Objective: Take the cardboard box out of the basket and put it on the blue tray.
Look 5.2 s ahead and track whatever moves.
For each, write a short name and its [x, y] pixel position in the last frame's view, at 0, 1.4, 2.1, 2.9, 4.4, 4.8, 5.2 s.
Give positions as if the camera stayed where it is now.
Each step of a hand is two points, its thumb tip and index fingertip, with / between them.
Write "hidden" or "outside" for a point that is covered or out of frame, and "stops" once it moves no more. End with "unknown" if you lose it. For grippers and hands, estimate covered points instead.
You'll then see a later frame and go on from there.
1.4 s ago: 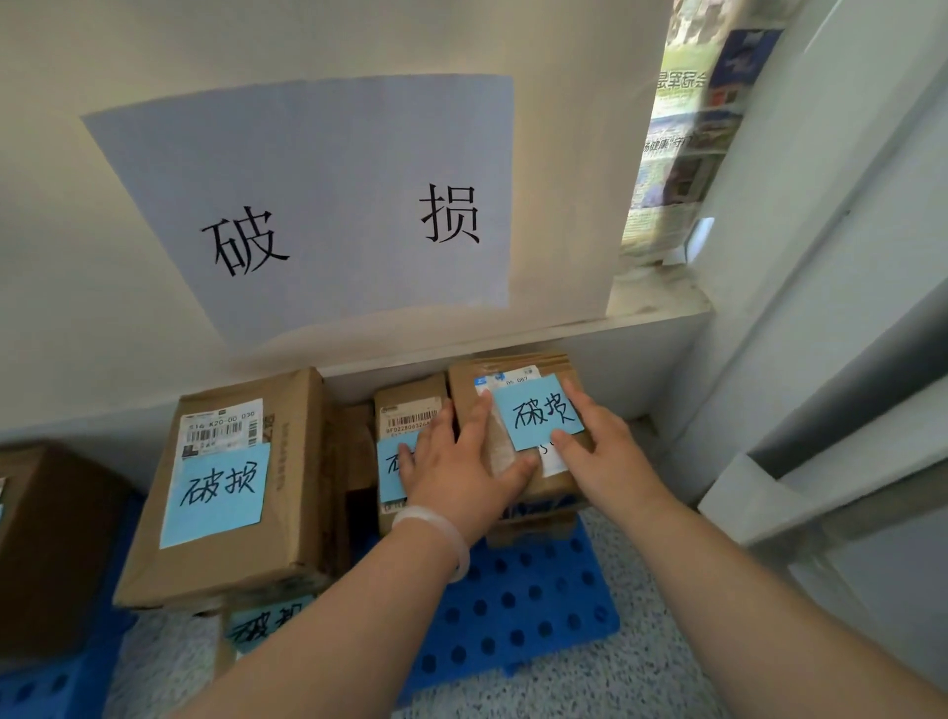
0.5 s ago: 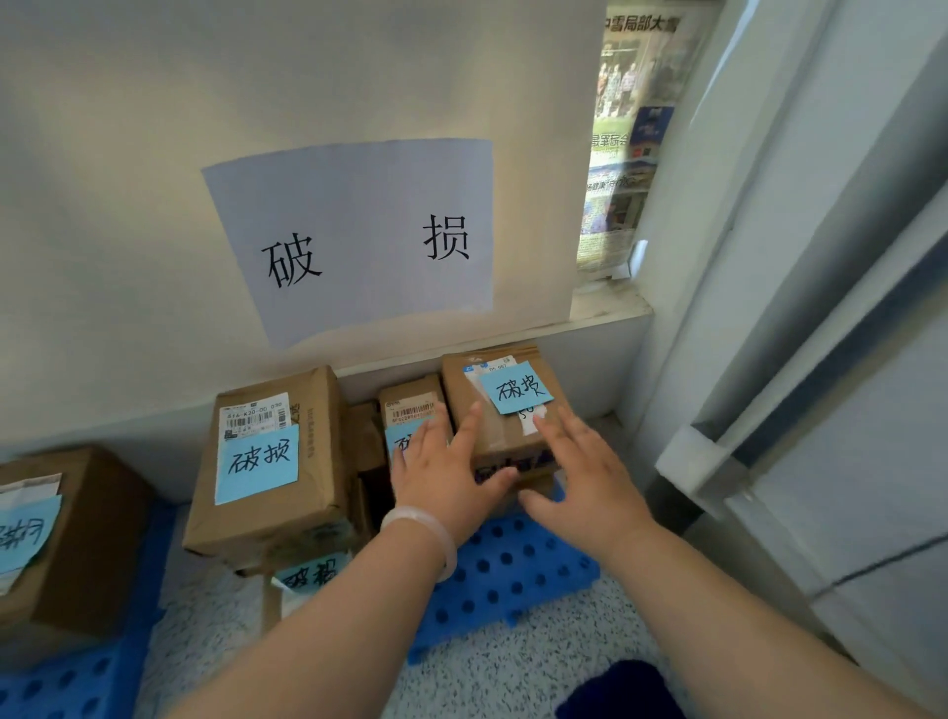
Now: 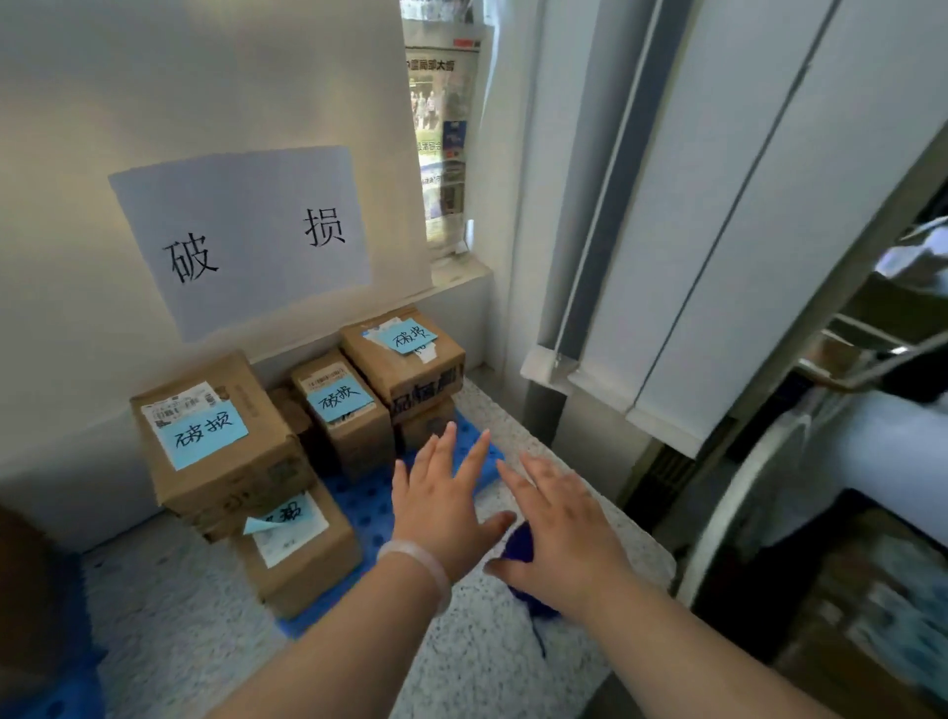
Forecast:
narrow taped cardboard box with small red stamp: hidden outside [924, 645] outside [923, 608] outside outside
left hand: [515, 503]/[485, 421] outside [906, 651]/[866, 572] outside outside/[866, 555] outside outside
right hand: [483, 552]/[503, 447] outside outside outside [934, 685]/outside outside/[508, 702] outside

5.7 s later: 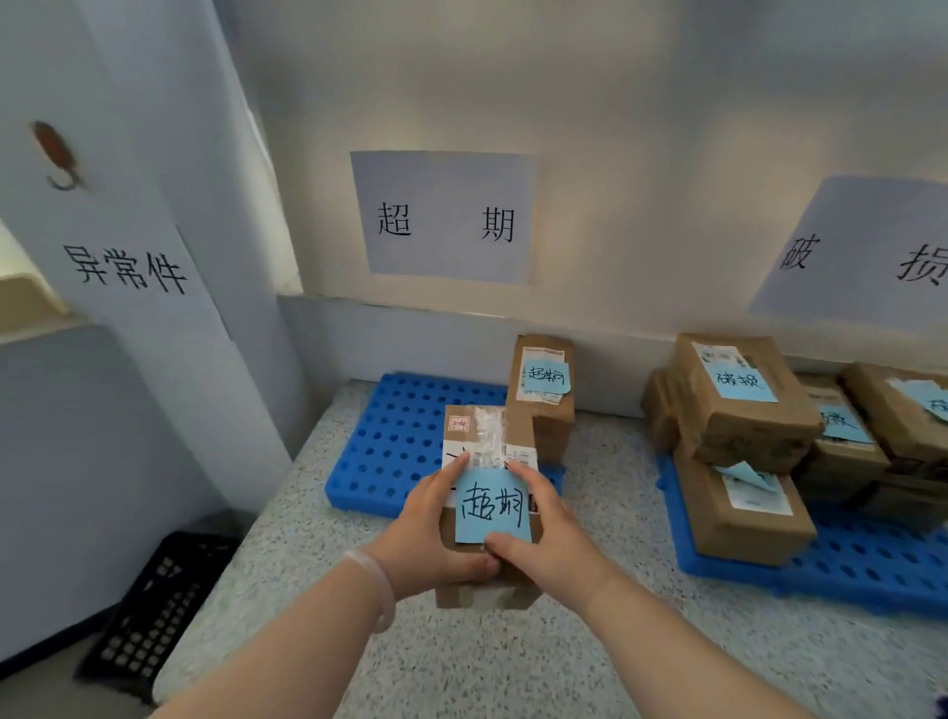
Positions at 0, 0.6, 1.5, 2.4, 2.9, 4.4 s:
narrow taped cardboard box with small red stamp: [489, 500] [425, 429] [411, 385] [423, 374] [435, 362] [446, 394]
left hand: [501, 565]/[464, 451] [436, 491]/[419, 413] [413, 456]/[410, 400] [419, 465]/[427, 418] [427, 445]/[437, 401] [570, 571]/[589, 477]
right hand: [484, 538]/[507, 459] [426, 474]/[448, 418] [418, 461]/[443, 416] [423, 483]/[450, 420] [435, 467]/[460, 408] [532, 597]/[614, 517]

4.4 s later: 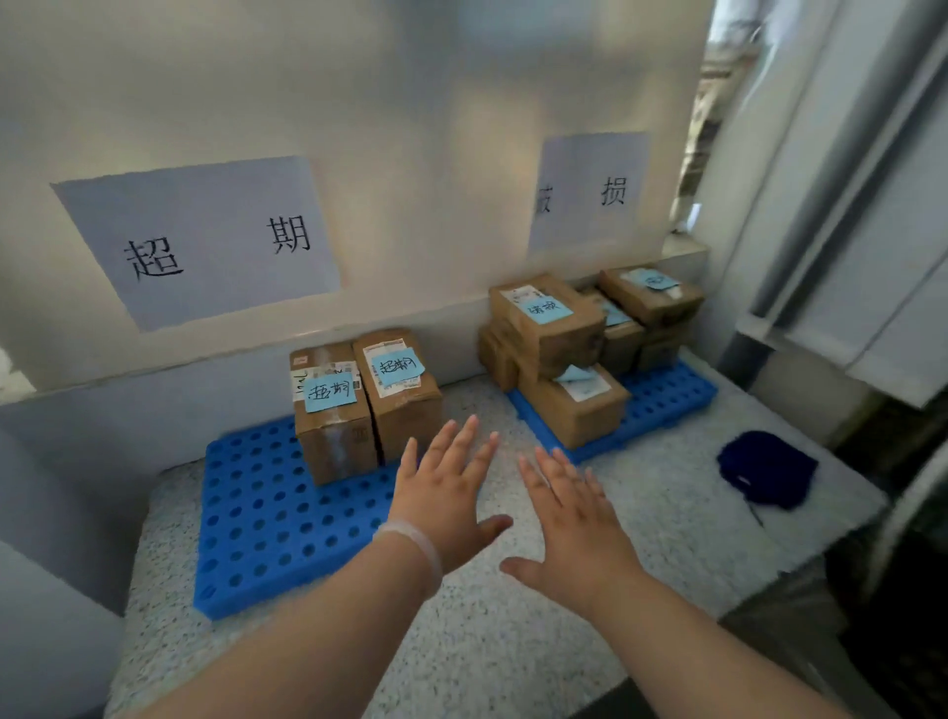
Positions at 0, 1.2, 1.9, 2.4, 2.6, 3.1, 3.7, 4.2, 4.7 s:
left hand: [515, 505]/[496, 422] outside outside outside outside outside outside outside outside
right hand: [496, 546]/[529, 442] outside outside outside outside outside outside outside outside

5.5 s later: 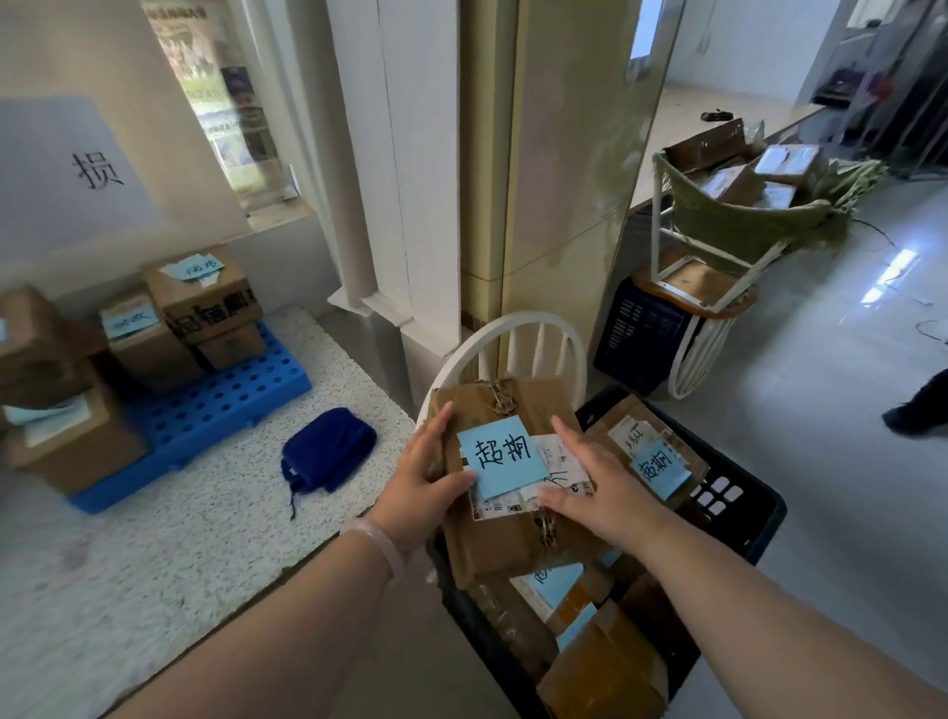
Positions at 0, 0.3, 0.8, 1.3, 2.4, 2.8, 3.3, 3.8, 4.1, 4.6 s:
wide cardboard box with torn tape seam: [511, 477] [409, 478] outside outside outside outside outside outside outside outside
left hand: [478, 468]/[453, 405] [379, 468]/[359, 413] outside outside outside outside outside outside outside outside
right hand: [535, 488]/[553, 412] [438, 486]/[463, 411] [39, 611]/[55, 520] outside outside outside outside outside outside outside

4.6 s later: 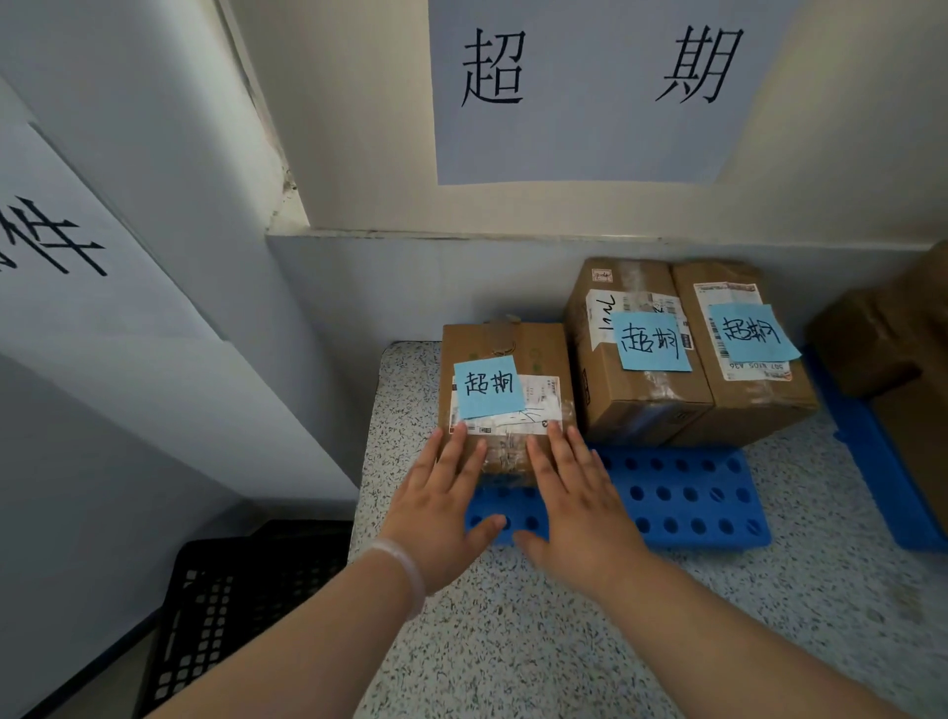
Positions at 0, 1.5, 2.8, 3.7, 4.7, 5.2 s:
wide cardboard box with torn tape seam: [507, 397] [494, 370] stops
left hand: [508, 517]/[479, 434] outside/[838, 593] unknown
right hand: [510, 522]/[540, 427] outside/[852, 650] unknown

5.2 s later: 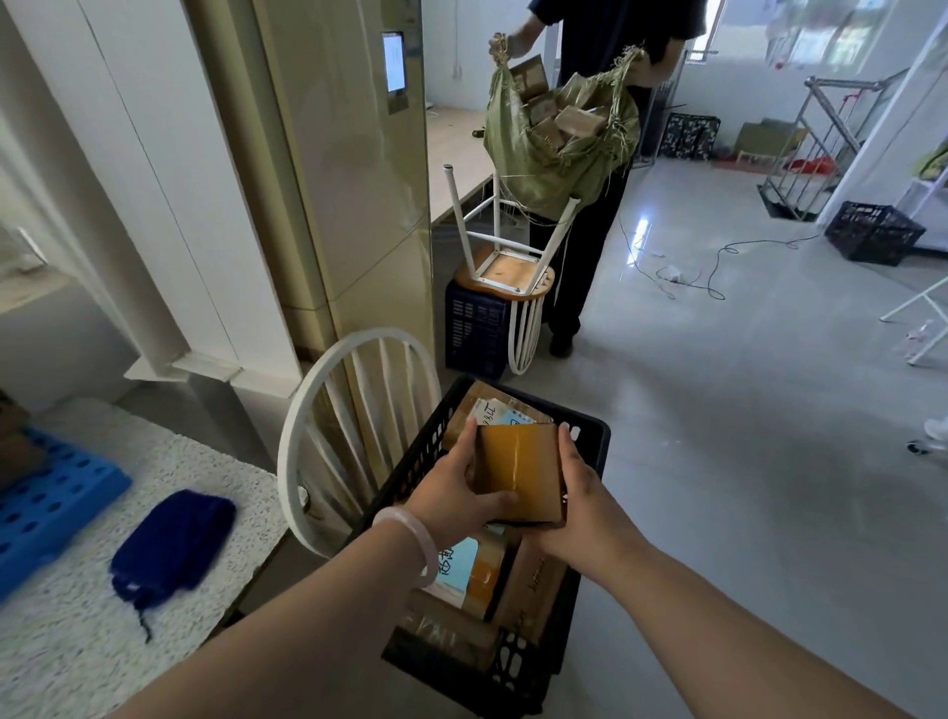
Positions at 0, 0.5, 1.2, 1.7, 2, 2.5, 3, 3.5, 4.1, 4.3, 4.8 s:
small cardboard box with yellow tape: [518, 473] [505, 481] [492, 504] [477, 504] [460, 505] [338, 517] [22, 591] outside outside outside outside
left hand: [517, 495]/[468, 407] [504, 500]/[468, 413] [475, 460]/[457, 427] [484, 504]/[452, 434] [471, 525]/[442, 444] [367, 522]/[315, 461] [107, 584]/[29, 534] outside outside outside outside
right hand: [505, 534]/[563, 418] [505, 486]/[541, 430] [525, 457]/[555, 437] [489, 478]/[532, 436] [496, 466]/[517, 444] [366, 510]/[370, 438] [98, 572]/[47, 546] outside outside outside outside

